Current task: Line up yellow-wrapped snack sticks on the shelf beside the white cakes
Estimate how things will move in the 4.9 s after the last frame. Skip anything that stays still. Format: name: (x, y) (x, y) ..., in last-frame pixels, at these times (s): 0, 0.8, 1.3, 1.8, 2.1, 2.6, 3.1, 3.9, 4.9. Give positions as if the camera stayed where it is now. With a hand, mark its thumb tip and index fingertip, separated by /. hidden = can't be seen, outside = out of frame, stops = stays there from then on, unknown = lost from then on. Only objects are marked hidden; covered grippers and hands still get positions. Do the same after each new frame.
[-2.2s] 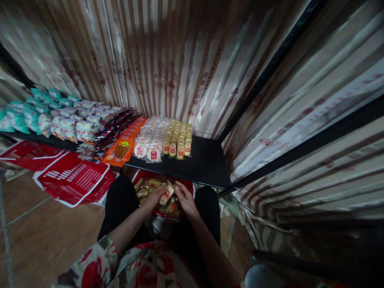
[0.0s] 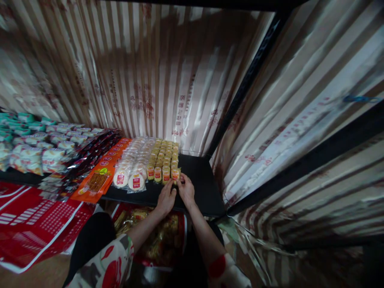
left hand: (174, 190)/(175, 181) (162, 190)/(165, 180) (166, 188)/(167, 176) (168, 189)/(169, 178) (168, 189)/(169, 178) (167, 190)/(169, 179) (158, 192)/(162, 183) (169, 189)/(176, 183) (169, 188)/(178, 177)
right hand: (179, 180)/(179, 175) (177, 178)/(180, 170) (176, 179)/(182, 168) (176, 179)/(179, 169) (176, 179)/(178, 174) (176, 179)/(177, 173) (176, 180)/(177, 173) (177, 180)/(177, 173) (186, 156)/(177, 156)

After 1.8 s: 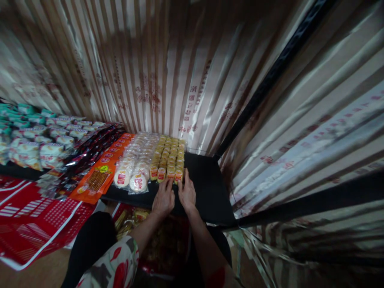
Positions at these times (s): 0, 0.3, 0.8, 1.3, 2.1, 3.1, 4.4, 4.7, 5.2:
left hand: (171, 192)/(173, 179) (172, 192)/(174, 180) (171, 193)/(173, 181) (161, 195)/(165, 185) (173, 193)/(181, 186) (173, 190)/(183, 179) (178, 191)/(183, 186) (177, 200)/(180, 194) (140, 232)/(140, 230)
right hand: (181, 181)/(185, 170) (181, 181)/(183, 175) (181, 181)/(182, 175) (181, 182)/(182, 175) (182, 183)/(182, 174) (193, 156)/(183, 155) (198, 177)/(192, 173) (183, 215)/(178, 208) (148, 237)/(145, 230)

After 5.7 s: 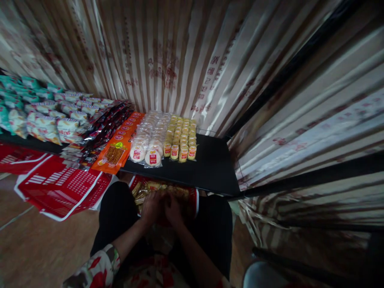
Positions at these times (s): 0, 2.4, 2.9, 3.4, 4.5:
right hand: (166, 201)/(165, 190) (200, 136)/(199, 134) unknown

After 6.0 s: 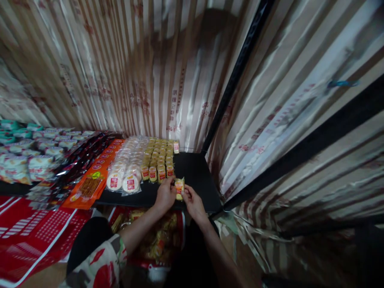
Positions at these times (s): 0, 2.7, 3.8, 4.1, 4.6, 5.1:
yellow-wrapped snack stick: (179, 189) (177, 149) stops
left hand: (172, 188)/(176, 178) (179, 203)/(182, 196) unknown
right hand: (182, 192)/(181, 186) (181, 195)/(175, 187) (149, 238)/(148, 228) (151, 237)/(151, 228) (155, 240)/(159, 232) (157, 238)/(156, 230)

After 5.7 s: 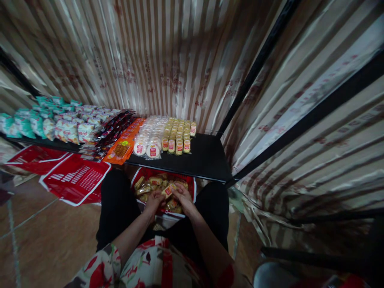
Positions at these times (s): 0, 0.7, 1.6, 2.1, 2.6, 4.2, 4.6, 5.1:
yellow-wrapped snack stick: (169, 190) (180, 183) (200, 135) (195, 132) stops
yellow-wrapped snack stick: hidden hidden hidden hidden hidden hidden (162, 180) (175, 178)
left hand: (166, 194)/(162, 193) (179, 188)/(175, 185) (204, 138)/(203, 136) (217, 135)/(215, 133) (219, 137)/(216, 134) (158, 179)/(159, 178) (156, 181)/(159, 178) (171, 180)/(173, 177)
right hand: (172, 188)/(174, 184) (180, 187)/(179, 184) (202, 139)/(200, 135) (199, 138)/(196, 133) (195, 140)/(192, 136) (163, 181)/(160, 178) (166, 183)/(163, 178) (176, 181)/(177, 177)

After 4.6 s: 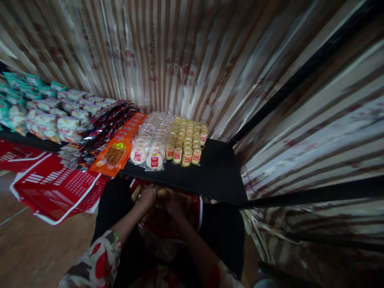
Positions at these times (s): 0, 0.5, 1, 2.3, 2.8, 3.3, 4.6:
yellow-wrapped snack stick: (161, 193) (179, 198) (211, 173) (204, 142) stops
left hand: (155, 195)/(158, 190) (175, 203)/(177, 198) (207, 178)/(207, 170) unknown
right hand: (166, 198)/(164, 191) (181, 205)/(182, 197) (214, 180)/(215, 173) (209, 149)/(207, 147) (210, 153)/(207, 147) unknown

